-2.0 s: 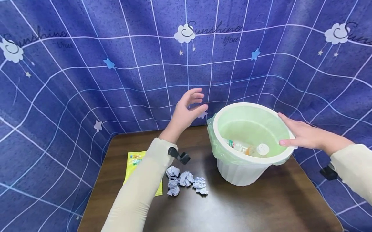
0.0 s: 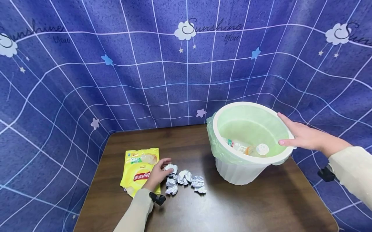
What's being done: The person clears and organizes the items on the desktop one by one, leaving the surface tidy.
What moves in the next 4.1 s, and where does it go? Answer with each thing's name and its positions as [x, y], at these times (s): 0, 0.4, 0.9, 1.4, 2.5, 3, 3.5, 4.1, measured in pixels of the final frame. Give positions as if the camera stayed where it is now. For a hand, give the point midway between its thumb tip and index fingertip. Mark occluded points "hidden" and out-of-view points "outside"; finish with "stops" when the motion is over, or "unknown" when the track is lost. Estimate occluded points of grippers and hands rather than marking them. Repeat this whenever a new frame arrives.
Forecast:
crumpled paper ball: [171, 169] [170, 166] [172, 148] [182, 122] [215, 105] [241, 136] hidden hidden
left hand: [168, 164] [166, 160] [167, 141] [176, 115] [210, 95] [217, 93] [199, 103] [173, 137]

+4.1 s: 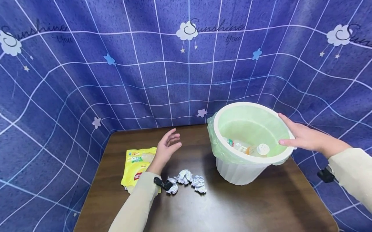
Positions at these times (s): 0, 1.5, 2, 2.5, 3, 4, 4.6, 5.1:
crumpled paper ball: [173, 186] [172, 184] [170, 175] [173, 158] [177, 145] [199, 118] [217, 106] [226, 122]
left hand: [174, 136] [170, 177] [170, 168] [172, 149] [176, 138] [197, 112] [217, 101] [227, 99]

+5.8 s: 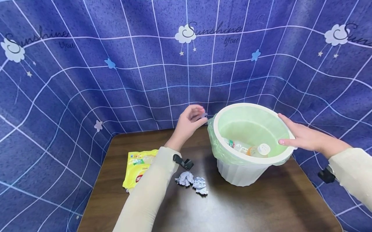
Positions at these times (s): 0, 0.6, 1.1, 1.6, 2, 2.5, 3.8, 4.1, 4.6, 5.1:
crumpled paper ball: [185, 179] [185, 179] [185, 179] [185, 179] [186, 178] [186, 173] [185, 138] [187, 130] [196, 118] [211, 110]
left hand: [201, 114] [185, 142] [180, 160] [182, 169] [183, 172] [181, 167] [180, 132] [182, 123] [190, 110] [207, 101]

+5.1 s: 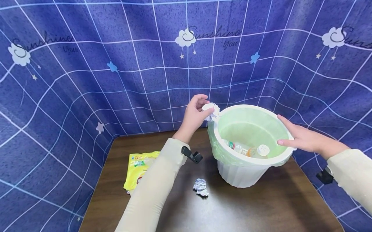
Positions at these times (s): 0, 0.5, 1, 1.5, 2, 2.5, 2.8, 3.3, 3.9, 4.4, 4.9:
crumpled paper ball: [211, 111] [229, 117] [250, 141] stops
crumpled paper ball: [201, 188] [201, 188] [201, 188] [201, 188] [201, 188] [201, 188] [200, 186] [199, 185] [196, 184] [192, 164] [193, 142]
left hand: [206, 103] [224, 100] [209, 102] [195, 132] [196, 164] [198, 177] [199, 181] [198, 183] [194, 178] [190, 159] [191, 137]

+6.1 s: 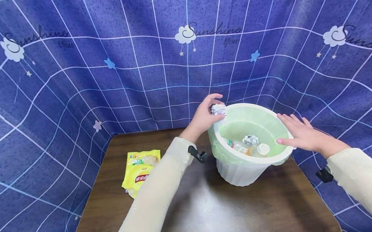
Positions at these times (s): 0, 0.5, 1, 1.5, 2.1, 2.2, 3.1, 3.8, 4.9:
yellow Lay's chip bag: [142, 174] [142, 174] [142, 174] [142, 174] [142, 174] [142, 174] [145, 171] [148, 159] [166, 111]
left hand: [219, 106] [223, 107] [179, 115] [137, 139] [118, 165] [117, 168] [124, 175] [128, 163] [144, 115]

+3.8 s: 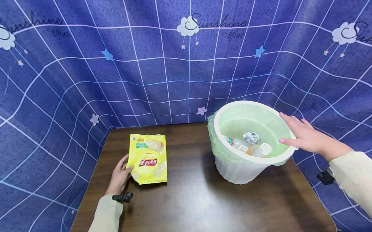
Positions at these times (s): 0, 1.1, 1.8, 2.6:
yellow Lay's chip bag: [148, 159] [168, 110] [209, 88] [250, 103]
left hand: [126, 159] [143, 110] [182, 90] [223, 101]

